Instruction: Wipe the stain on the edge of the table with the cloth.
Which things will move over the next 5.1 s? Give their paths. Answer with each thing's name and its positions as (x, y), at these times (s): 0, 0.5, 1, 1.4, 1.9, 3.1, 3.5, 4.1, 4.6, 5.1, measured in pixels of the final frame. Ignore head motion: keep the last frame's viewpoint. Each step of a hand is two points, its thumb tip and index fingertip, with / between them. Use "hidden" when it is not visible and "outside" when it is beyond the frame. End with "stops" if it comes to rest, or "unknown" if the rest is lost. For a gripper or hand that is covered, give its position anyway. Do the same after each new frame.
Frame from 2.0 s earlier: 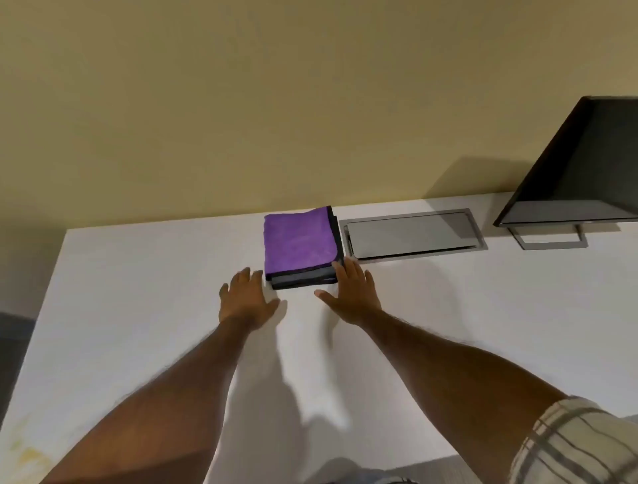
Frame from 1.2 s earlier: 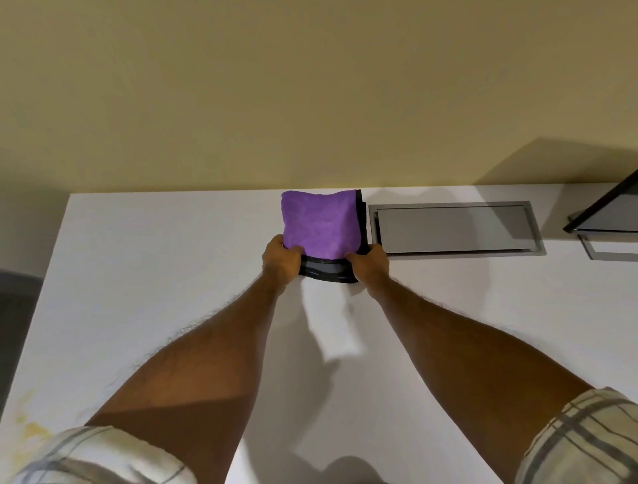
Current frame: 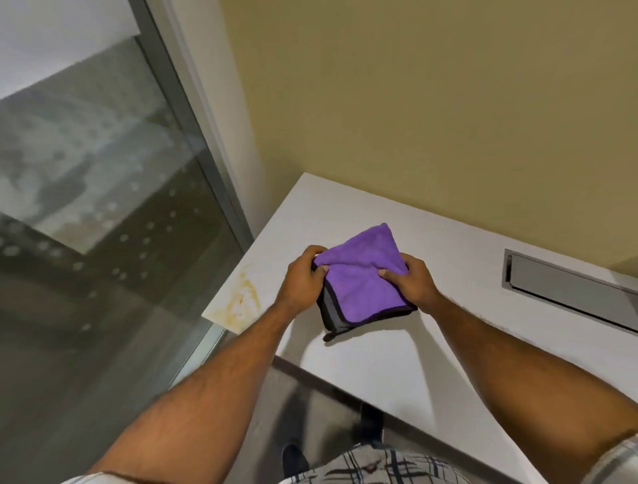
purple cloth with black trim: (363, 280) (289, 327) (277, 325) (279, 320) (276, 324) (269, 327) (272, 324) (283, 328) (276, 315) (275, 290)
left hand: (325, 264)/(329, 255) (243, 336)/(245, 322) (235, 338)/(235, 328) (237, 342)/(235, 330) (202, 377)/(199, 364) (182, 374)/(178, 363) (184, 382)/(179, 371) (187, 380)/(182, 370) (194, 369)/(188, 355) (188, 351)/(175, 330)
right hand: (378, 271)/(382, 265) (307, 306)/(307, 293) (293, 306)/(298, 289) (249, 346)/(256, 317) (251, 351)/(253, 323) (261, 355)/(250, 334) (247, 349)/(242, 320) (258, 349)/(256, 326) (251, 334)/(252, 317) (247, 300)/(253, 284)

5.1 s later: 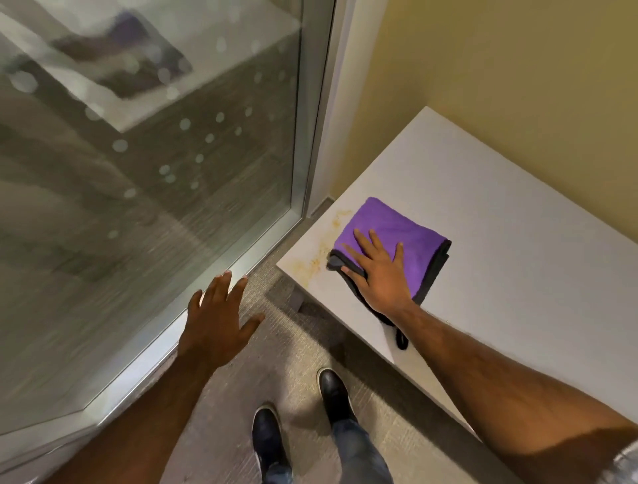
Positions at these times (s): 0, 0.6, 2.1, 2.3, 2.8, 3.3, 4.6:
purple cloth with black trim: (390, 259) (393, 228) (359, 225) (341, 248) (353, 234) (342, 243) (309, 260)
left hand: (262, 310)/(241, 273) (260, 304)/(243, 271) (223, 351)/(204, 317) (214, 359)/(195, 326) (208, 374)/(191, 340) (225, 367)/(209, 333) (236, 355)/(219, 322)
right hand: (347, 262)/(350, 240) (349, 223)/(357, 209) (317, 237)/(320, 224) (316, 276)/(313, 265) (314, 230)/(351, 213) (310, 235)/(323, 232) (276, 287)/(284, 239)

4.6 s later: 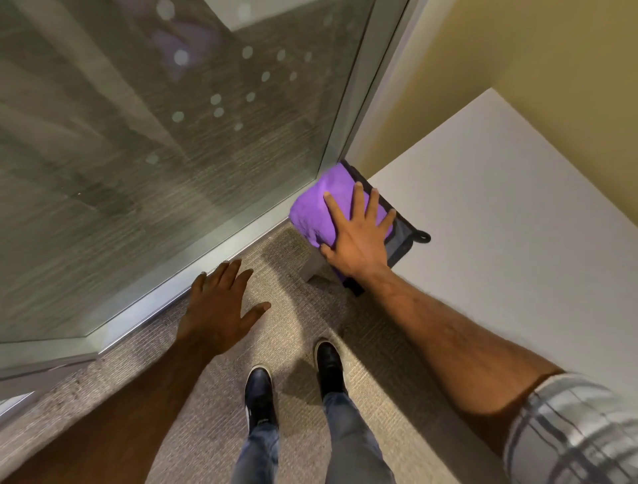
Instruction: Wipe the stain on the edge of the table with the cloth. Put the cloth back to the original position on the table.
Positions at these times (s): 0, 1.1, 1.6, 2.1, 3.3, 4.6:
purple cloth with black trim: (351, 222) (386, 180) (357, 207) (342, 227) (427, 307) (358, 245)
left hand: (266, 301)/(248, 267) (261, 304)/(244, 275) (259, 294)/(242, 271) (260, 301)/(254, 273) (295, 250)/(288, 224) (329, 256)/(331, 265)
right hand: (312, 243)/(328, 195) (355, 168)/(374, 164) (312, 199)/(342, 206) (321, 255)/(303, 237) (395, 332)/(405, 291) (356, 217)/(383, 207)

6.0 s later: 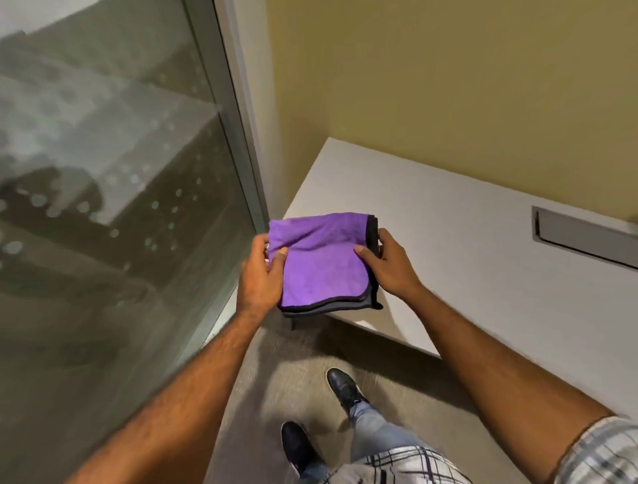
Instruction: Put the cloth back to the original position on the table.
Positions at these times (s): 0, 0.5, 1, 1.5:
purple cloth with black trim: (322, 262) (396, 274) (475, 245) (505, 210)
left hand: (284, 247)/(279, 241) (361, 236)/(362, 243) (442, 230)/(450, 206) (480, 197)/(479, 183)
right hand: (358, 244)/(363, 235) (436, 269)/(432, 269) (506, 255)/(508, 245) (534, 219)/(538, 214)

